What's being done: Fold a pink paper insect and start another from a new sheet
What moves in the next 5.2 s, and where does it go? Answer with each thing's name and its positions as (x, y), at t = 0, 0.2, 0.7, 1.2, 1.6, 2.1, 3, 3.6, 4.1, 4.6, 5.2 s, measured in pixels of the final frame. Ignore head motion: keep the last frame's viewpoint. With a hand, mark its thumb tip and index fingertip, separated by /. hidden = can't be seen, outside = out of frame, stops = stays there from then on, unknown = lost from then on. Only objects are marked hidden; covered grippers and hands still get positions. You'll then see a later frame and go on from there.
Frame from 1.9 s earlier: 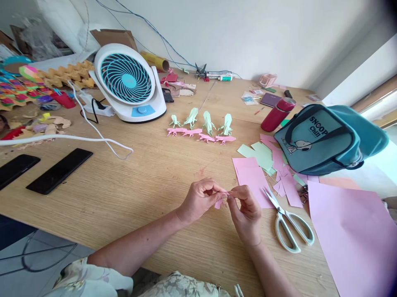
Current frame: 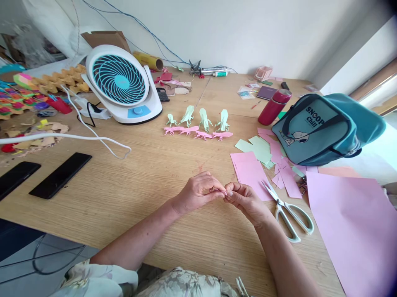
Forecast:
pink paper insect: (225, 194) (224, 194) (223, 192) (220, 195) (217, 193) (217, 191) (222, 192) (221, 189) stops
left hand: (226, 195)/(226, 194) (226, 194)/(225, 194) (226, 193)/(225, 194) (226, 192)/(223, 194) (224, 189)/(221, 190) (225, 189)/(222, 191) (225, 190)/(222, 191) (224, 188)/(223, 190) (222, 186)/(220, 189) stops
right hand: (227, 192)/(227, 198) (227, 193)/(226, 198) (225, 192)/(225, 197) (224, 191)/(226, 196) (225, 188)/(224, 194) (221, 191)/(222, 195) (222, 190)/(224, 195) (224, 187)/(224, 193) (224, 186)/(225, 193) (223, 187)/(223, 189) (226, 187)/(224, 188)

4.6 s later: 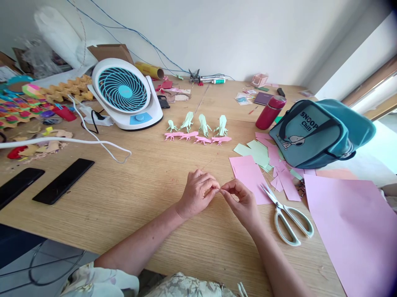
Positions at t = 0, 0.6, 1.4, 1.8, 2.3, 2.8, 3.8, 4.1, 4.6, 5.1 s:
pink paper insect: (219, 191) (219, 192) (219, 193) (220, 189) (221, 188) (220, 187) (217, 206) (219, 212) (217, 188) (218, 189)
left hand: (220, 188)/(217, 191) (219, 189)/(217, 193) (222, 189)/(219, 194) (216, 181)/(219, 175) (221, 186)/(217, 189) (221, 186)/(217, 189) (219, 194)/(228, 192) (220, 208)/(225, 206) (220, 186)/(218, 189) (224, 190)/(222, 192)
right hand: (222, 190)/(223, 192) (225, 190)/(223, 191) (217, 198)/(217, 201) (219, 190)/(219, 195) (220, 190)/(219, 193) (222, 188)/(222, 190) (221, 203)/(218, 207) (221, 208)/(215, 210) (226, 189)/(222, 187) (223, 189)/(222, 191)

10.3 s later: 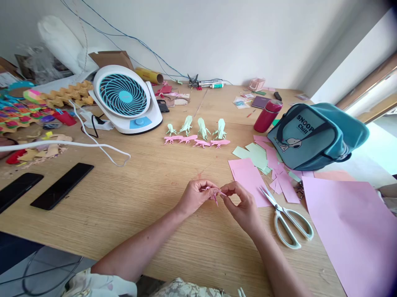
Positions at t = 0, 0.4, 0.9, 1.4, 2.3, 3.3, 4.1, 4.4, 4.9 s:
left hand: (221, 190)/(219, 192) (222, 191)/(220, 194) (225, 196)/(221, 196) (225, 198)/(222, 197) (225, 198)/(223, 198) (224, 196)/(219, 198) stops

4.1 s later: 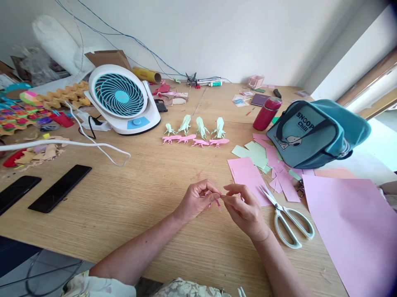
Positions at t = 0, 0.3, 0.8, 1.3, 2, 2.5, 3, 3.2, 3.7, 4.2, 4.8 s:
right hand: (228, 200)/(221, 201) (230, 198)/(223, 197) (221, 194)/(221, 202) stops

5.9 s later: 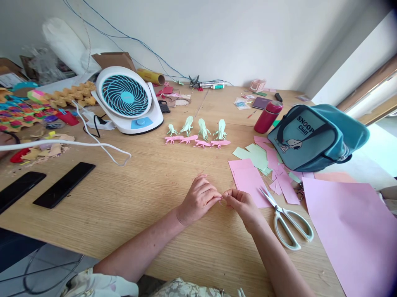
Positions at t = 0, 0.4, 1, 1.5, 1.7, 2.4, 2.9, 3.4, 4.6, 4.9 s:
pink paper insect: (221, 199) (222, 199) (220, 198) (217, 198) (217, 197) (219, 194) (217, 196) (216, 193) (219, 187) (220, 188)
left hand: (221, 196)/(221, 198) (221, 196)/(220, 199) (219, 193)/(217, 198) (218, 192)/(216, 197) (219, 193)/(216, 197) (218, 191)/(217, 196) (218, 189)/(215, 195) (214, 182)/(216, 190) (218, 188)/(214, 180) (213, 184)/(215, 180)
right hand: (222, 193)/(224, 202) (222, 193)/(226, 202) (226, 189)/(227, 198) (221, 194)/(221, 198) (222, 194)/(221, 198) (223, 193)/(222, 198) (229, 188)/(226, 187) (219, 193)/(219, 200) (222, 190)/(221, 192) (223, 189)/(222, 193)

